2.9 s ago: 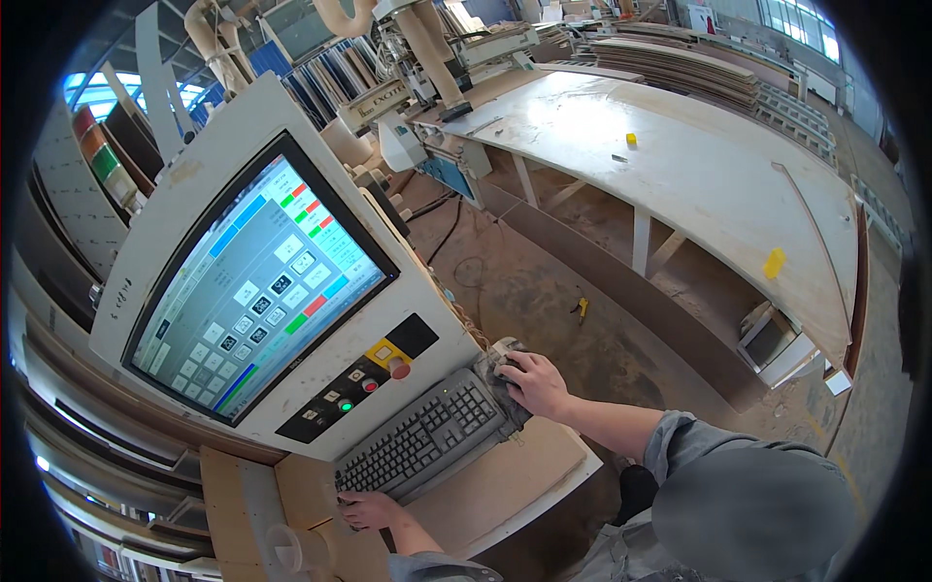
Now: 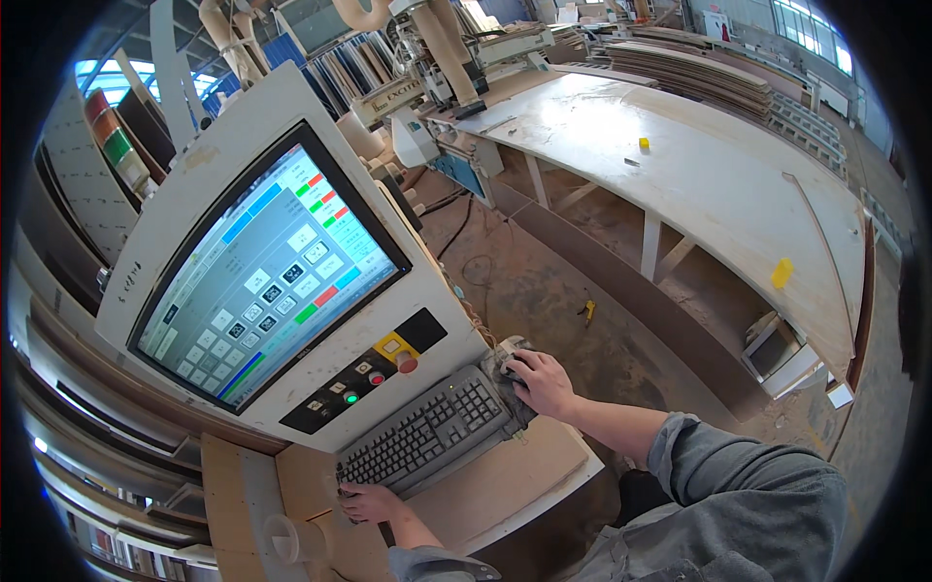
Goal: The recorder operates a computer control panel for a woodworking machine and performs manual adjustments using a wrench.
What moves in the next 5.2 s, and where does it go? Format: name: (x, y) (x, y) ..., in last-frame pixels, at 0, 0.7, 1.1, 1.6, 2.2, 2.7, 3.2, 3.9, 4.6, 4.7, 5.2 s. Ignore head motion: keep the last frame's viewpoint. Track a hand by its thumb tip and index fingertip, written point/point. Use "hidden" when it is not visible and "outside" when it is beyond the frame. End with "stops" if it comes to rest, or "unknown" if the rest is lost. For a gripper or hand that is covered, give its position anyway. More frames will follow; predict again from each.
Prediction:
black computer mouse: (514, 367) (515, 371) (516, 370) (514, 368) (511, 366) (512, 370) (533, 367) hidden hidden hidden hidden
left hand: (344, 484)/(340, 499) (348, 483)/(344, 498) (349, 482)/(346, 498) (348, 483)/(346, 497) (345, 484)/(340, 499) (344, 486)/(340, 501) (347, 486)/(338, 491) (483, 394)/(480, 401) (439, 258)/(442, 263) (434, 257)/(439, 262) (405, 232)/(404, 239)
right hand: (520, 384)/(511, 363) (521, 383)/(511, 363) (523, 382)/(510, 363) (521, 384)/(510, 368) (517, 384)/(508, 364) (518, 386)/(509, 363) (558, 363)/(557, 331) (599, 256)/(597, 248) (504, 198)/(505, 197) (489, 189)/(490, 188) (431, 158)/(432, 157)

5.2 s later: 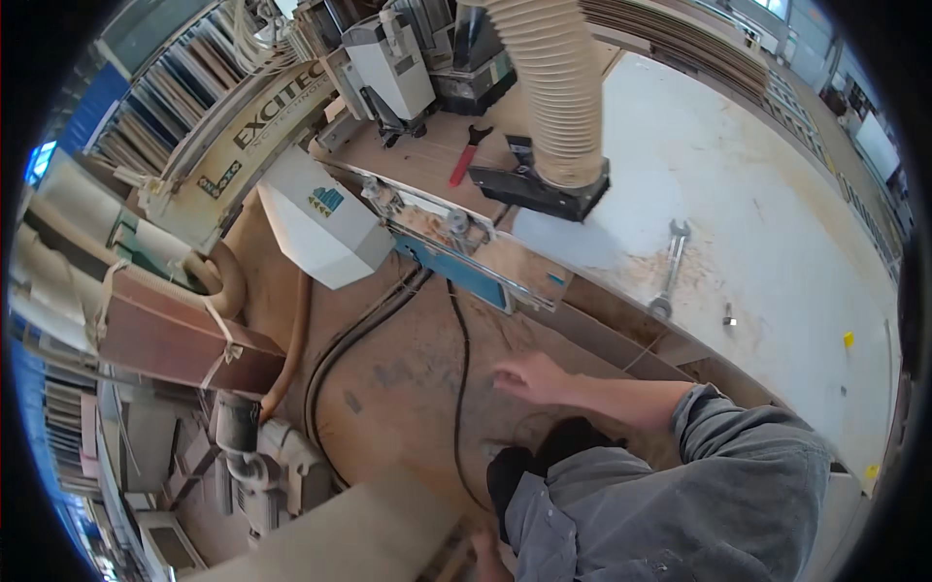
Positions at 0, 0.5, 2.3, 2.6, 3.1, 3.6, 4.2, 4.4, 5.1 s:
left hand: (462, 508)/(460, 510) (377, 229)/(369, 212) (430, 131)/(429, 127) stops
right hand: (501, 389)/(498, 378) (442, 166)/(444, 162) (444, 137)/(453, 133) (430, 154)/(445, 146) (424, 158)/(441, 152) unknown

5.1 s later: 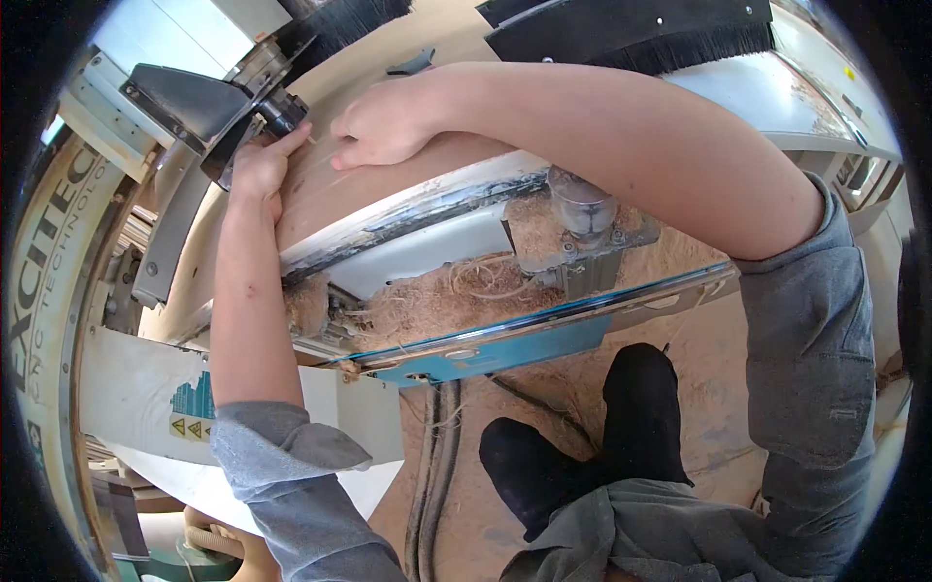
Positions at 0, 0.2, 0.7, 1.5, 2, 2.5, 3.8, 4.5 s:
left hand: (303, 129)/(300, 138) (296, 128)/(293, 137) (296, 129)/(295, 139) (297, 128)/(295, 137) (297, 130)/(295, 138) (299, 124)/(296, 137) (283, 101)/(290, 117) (286, 139)/(284, 158)
right hand: (339, 163)/(364, 147) (335, 163)/(357, 146) (331, 166)/(356, 150) (332, 162)/(356, 148) (333, 162)/(354, 146) (334, 160)/(354, 144) (335, 160)/(355, 147) (370, 281)/(346, 247)

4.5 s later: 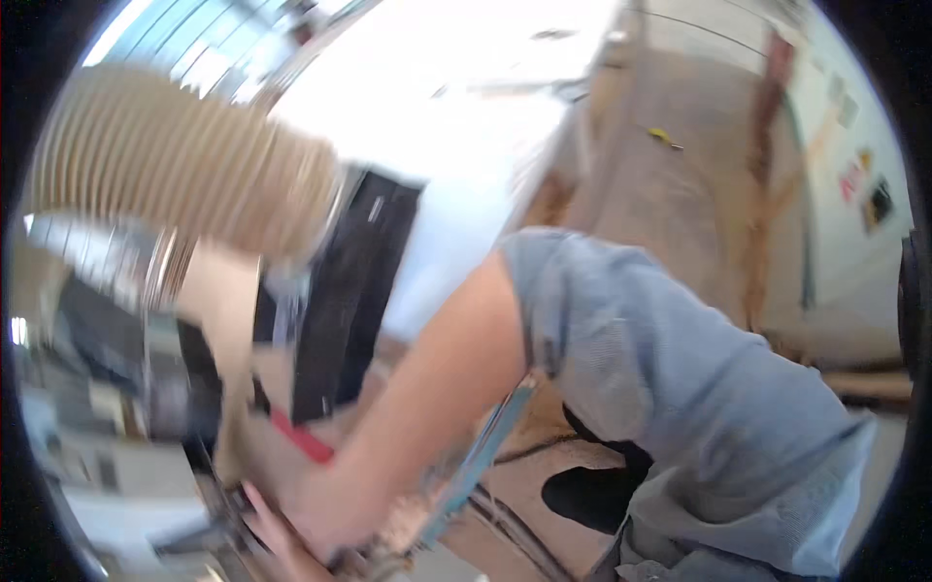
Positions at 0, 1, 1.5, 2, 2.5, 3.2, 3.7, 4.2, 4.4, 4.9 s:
left hand: (242, 485)/(247, 486) (660, 113)/(650, 124) outside outside (780, 3)/(785, 9) (781, 7)/(783, 13) (782, 8)/(785, 15) (782, 7)/(784, 14) (783, 8)/(785, 15) (791, 32)/(795, 39)
right hand: (369, 539)/(342, 533) (774, 152)/(776, 158) outside unknown

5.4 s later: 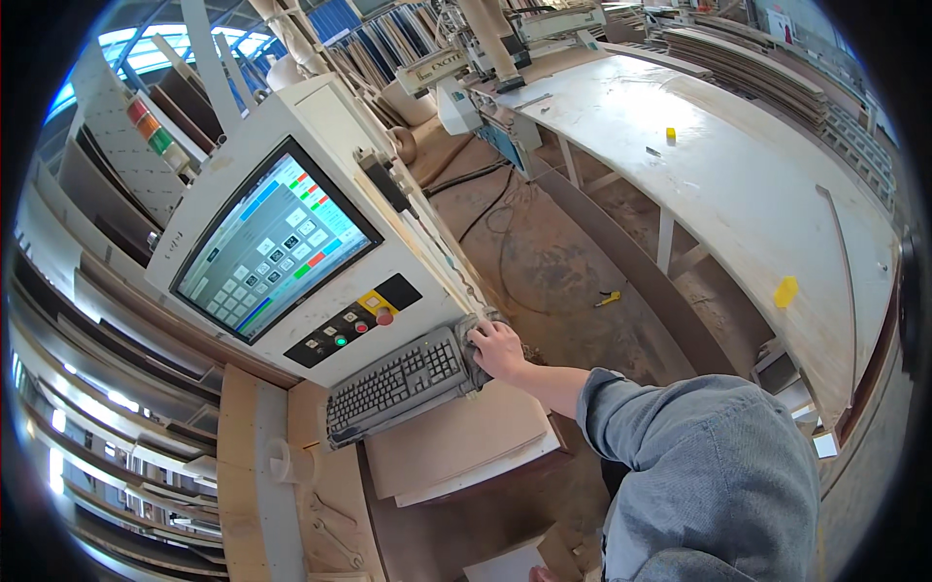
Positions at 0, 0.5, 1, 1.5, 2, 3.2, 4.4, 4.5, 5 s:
black spindle collet chuck with router bit: hidden hidden hidden hidden hidden (480, 65) (502, 76) stops
left hand: (531, 571)/(520, 569) (535, 567)/(522, 568) (537, 567)/(524, 566) (548, 552)/(538, 549) (586, 372)/(574, 366) (475, 159)/(473, 161) (483, 187)/(486, 190) stops
right hand: (480, 347)/(474, 336) (479, 347)/(473, 336) (481, 347)/(475, 333) (478, 348)/(474, 330) (519, 326)/(516, 304) (508, 137)/(506, 141) (497, 80)/(502, 79) stops

